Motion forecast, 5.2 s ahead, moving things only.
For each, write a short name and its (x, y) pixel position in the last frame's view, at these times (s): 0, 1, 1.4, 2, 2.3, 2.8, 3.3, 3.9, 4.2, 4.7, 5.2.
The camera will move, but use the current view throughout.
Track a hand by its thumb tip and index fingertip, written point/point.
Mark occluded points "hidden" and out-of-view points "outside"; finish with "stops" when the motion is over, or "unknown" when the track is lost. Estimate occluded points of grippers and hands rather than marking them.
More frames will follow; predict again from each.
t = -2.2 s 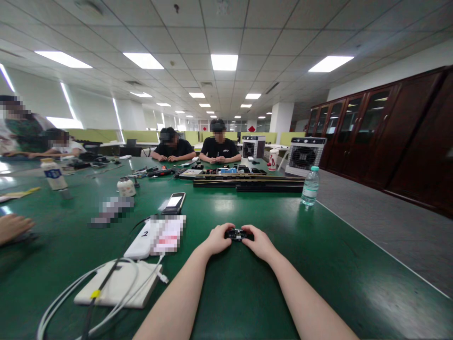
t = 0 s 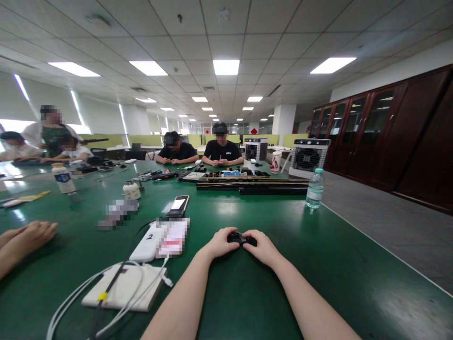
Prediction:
small mouse scroll wheel: hidden hidden (246, 230) (252, 225) (254, 225) (255, 224) (255, 224) (250, 225) (245, 229) (243, 234) (242, 239)
right hand: (246, 245)/(241, 238) (245, 240)/(241, 235) (249, 233)/(247, 229) (253, 226)/(252, 222) (254, 226)/(254, 222) (256, 224)/(255, 222) (256, 224)/(254, 223) (250, 228)/(250, 224) (247, 234)/(244, 228) (244, 243)/(238, 238) (245, 244)/(239, 235)

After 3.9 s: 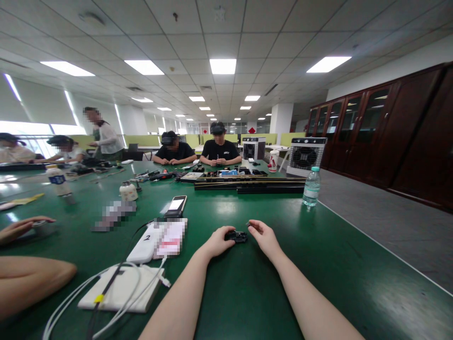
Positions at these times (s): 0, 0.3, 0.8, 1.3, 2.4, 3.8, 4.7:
small mouse scroll wheel: (248, 224) (243, 228) (241, 233) (239, 238) stops
right hand: (248, 227)/(247, 223) (245, 232)/(241, 227) (242, 241)/(236, 237) (243, 242)/(237, 234) (244, 241)/(239, 232) (244, 241)/(240, 232) (241, 242)/(238, 237)

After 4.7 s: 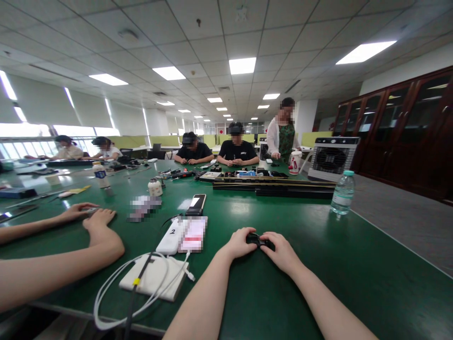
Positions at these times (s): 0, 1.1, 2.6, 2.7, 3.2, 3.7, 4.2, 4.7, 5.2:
small mouse scroll wheel: (262, 242) (261, 242) (267, 231) (269, 229) (277, 224) (281, 225) (288, 225) stops
right hand: (262, 246)/(258, 240) (263, 245)/(258, 241) (268, 235)/(267, 229) (269, 232)/(270, 226) (277, 227)/(278, 223) (282, 226)/(283, 223) (289, 224)/(288, 226) stops

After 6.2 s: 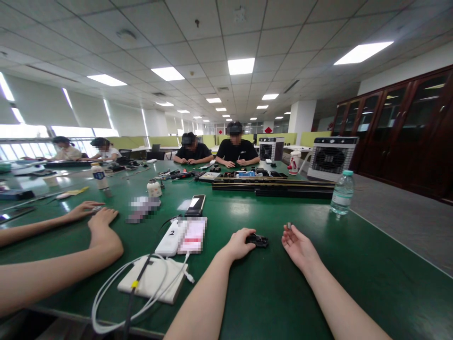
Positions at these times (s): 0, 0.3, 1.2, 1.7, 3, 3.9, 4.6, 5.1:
small mouse scroll wheel: (289, 225) (279, 223) (261, 242) hidden hidden hidden hidden hidden
right hand: (288, 225)/(290, 225) (280, 224)/(280, 221) (262, 245)/(257, 241) stops

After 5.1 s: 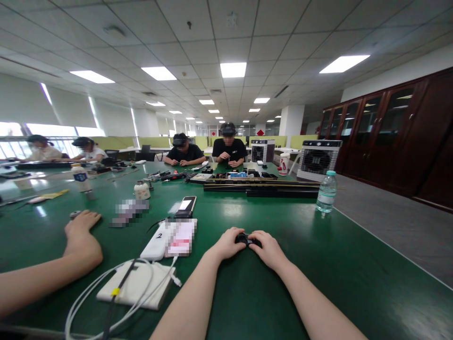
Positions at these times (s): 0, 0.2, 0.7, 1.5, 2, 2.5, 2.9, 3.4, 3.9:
small mouse scroll wheel: hidden hidden (258, 227) (268, 227) (267, 224) (252, 232) (251, 236) (249, 241) (248, 240)
right hand: (251, 245)/(246, 240) (251, 244)/(246, 240) (259, 230)/(258, 225) (269, 227)/(269, 227) (267, 225)/(269, 224) (255, 236)/(252, 231) (251, 242)/(247, 238) (251, 244)/(246, 240) (252, 244)/(247, 236)

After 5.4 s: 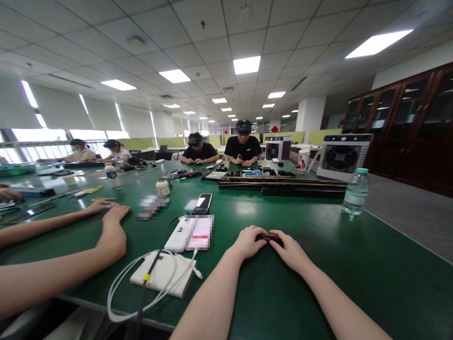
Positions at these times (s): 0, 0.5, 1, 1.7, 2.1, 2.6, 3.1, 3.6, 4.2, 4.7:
small mouse scroll wheel: hidden hidden (266, 238) (266, 238) (266, 239) (268, 241) (268, 241) (268, 241) (266, 241) (271, 230)

